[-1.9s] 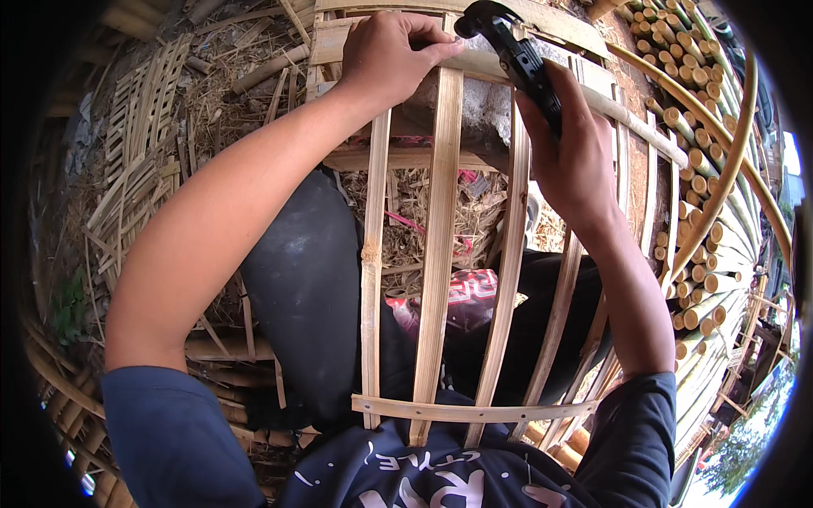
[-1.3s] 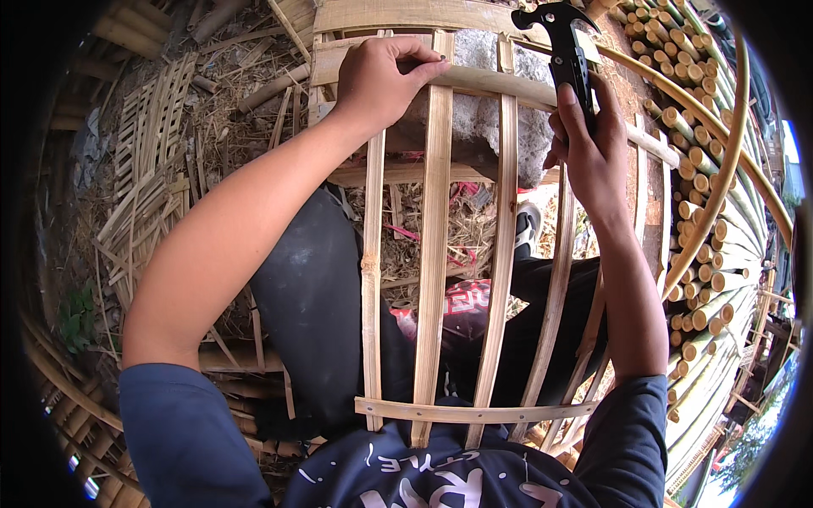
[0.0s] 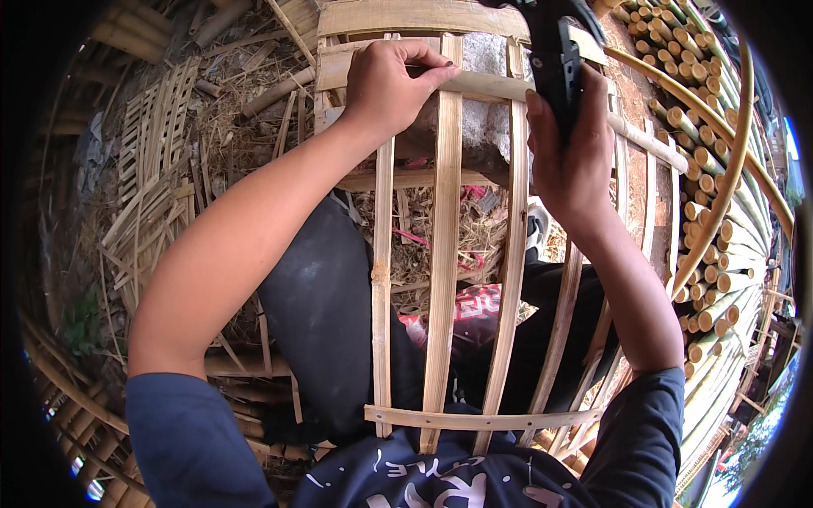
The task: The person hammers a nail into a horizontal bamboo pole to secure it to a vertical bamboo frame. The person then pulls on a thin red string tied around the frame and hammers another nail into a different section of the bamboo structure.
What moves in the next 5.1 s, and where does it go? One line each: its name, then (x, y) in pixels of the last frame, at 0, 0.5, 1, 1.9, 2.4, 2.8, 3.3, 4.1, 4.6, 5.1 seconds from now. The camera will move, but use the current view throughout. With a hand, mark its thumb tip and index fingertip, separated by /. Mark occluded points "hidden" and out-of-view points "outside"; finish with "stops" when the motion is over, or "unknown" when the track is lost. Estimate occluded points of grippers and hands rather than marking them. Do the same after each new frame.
black claw hammer: (555, 53) (599, 52) (744, 280) (719, 435) (701, 381) (700, 340) (724, 265) (653, 180) (610, 84) (555, 77)
slatted bamboo frame: (514, 248) (515, 245) (553, 331) (526, 465) (553, 392) (580, 320) (562, 271) (573, 249) (560, 230) (547, 213)
small metal nail: (450, 63) (449, 63) (494, 73) hidden hidden hidden hidden hidden hidden hidden
left hand: (449, 73)/(440, 74) (453, 73)/(440, 71) (484, 65)/outside (364, 424)/(348, 384) (446, 379)/(390, 317) outside/(412, 8) (457, 9)/(412, 11) (507, 131)/(543, 66) unknown
right hand: (520, 101)/(540, 72) (589, 93)/(585, 80) (732, 300)/(726, 286) (704, 449)/(703, 436) (690, 395)/(687, 385) (691, 356)/(689, 346) (707, 290)/(707, 276) (646, 209)/(660, 180) (606, 126)/(623, 81) (558, 126)/(569, 71)

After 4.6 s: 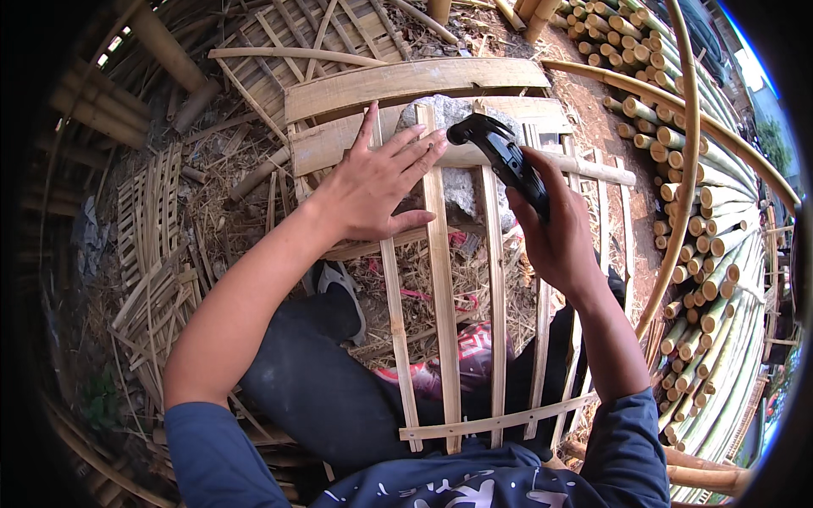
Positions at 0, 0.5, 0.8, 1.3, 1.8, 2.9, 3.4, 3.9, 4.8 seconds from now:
black claw hammer: (508, 159) (469, 160) (507, 155) (535, 153) (529, 160) (473, 176) (507, 184) (513, 181) (456, 175)
slatted bamboo frame: (498, 281) (486, 270) (484, 271) (488, 266) (484, 269) (471, 277) (471, 282) (475, 266) (471, 268)
right hand: (510, 195)/(519, 151) (480, 199)/(479, 152) (482, 194)/(490, 148) (495, 196)/(515, 157) (493, 196)/(508, 165) (472, 210)/(487, 170) (477, 216)/(511, 181) (498, 213)/(517, 184) (467, 202)/(476, 162)

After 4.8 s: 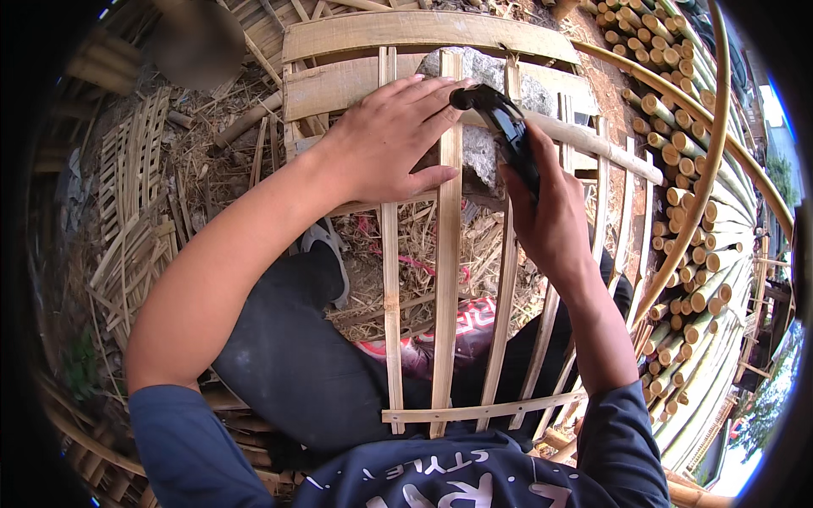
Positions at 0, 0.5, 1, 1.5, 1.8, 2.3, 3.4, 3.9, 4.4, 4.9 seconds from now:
black claw hammer: (508, 131) (521, 144) (554, 169) (680, 162) (626, 136) (613, 156) (579, 148) (547, 153) (519, 126) (517, 115)
slatted bamboo frame: (508, 259) (504, 261) (500, 266) (502, 254) (508, 263) (530, 248) (529, 235) (524, 242) (513, 242) (501, 232)
left hand: (455, 170)/(469, 95) (448, 176)/(461, 103) (449, 190)/(461, 119) (448, 170)/(466, 96) (453, 174)/(474, 96) (467, 111)/(471, 70) (473, 158)/(464, 87) (460, 164)/(490, 86) (454, 168)/(466, 92) (442, 169)/(463, 97)
right hand: (517, 171)/(542, 119) (494, 188)/(519, 136) (513, 193)/(549, 149) (587, 190)/(637, 148) (605, 181)/(634, 144) (599, 193)/(617, 158) (565, 187)/(587, 138) (540, 187)/(555, 134) (535, 166)/(555, 113) (510, 160)/(532, 116)

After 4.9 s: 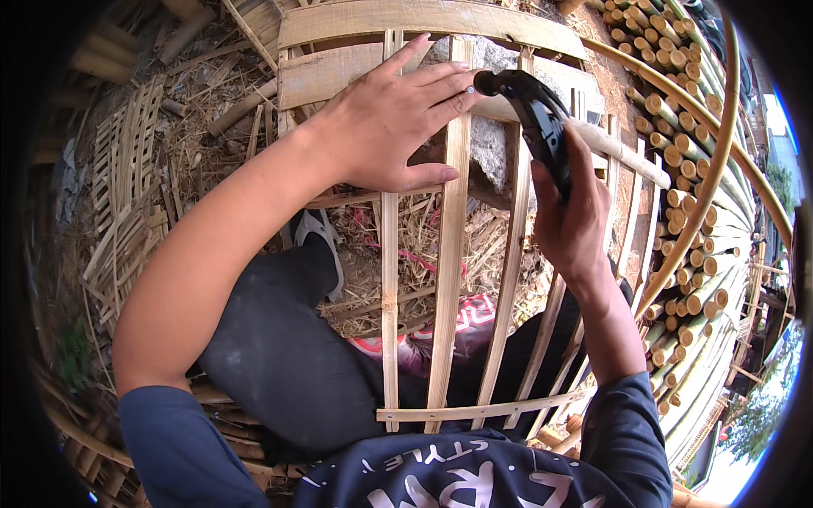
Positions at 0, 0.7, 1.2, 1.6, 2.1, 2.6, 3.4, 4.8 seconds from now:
black claw hammer: (541, 124) (597, 150) (524, 139) (518, 147) (578, 163) (716, 256) (659, 250) (641, 249)
slatted bamboo frame: (514, 251) (518, 266) (505, 261) (506, 270) (509, 269) (523, 262) (544, 255) (576, 277)
small metal nail: hidden hidden hidden hidden hidden hidden (501, 94) (546, 104)
left hand: (454, 178)/(481, 99) (460, 182)/(488, 93) (449, 184)/(473, 102) (440, 190)/(472, 114) (448, 188)/(479, 109) (458, 180)/(504, 112) (488, 98)/(485, 95) (542, 112)/(537, 94)
right hand: (531, 174)/(558, 126) (538, 179)/(576, 132) (518, 192)/(543, 145) (522, 191)/(540, 141) (543, 184)/(571, 143) (684, 277)/(703, 226) (638, 271)/(651, 243) (625, 270)/(637, 252)

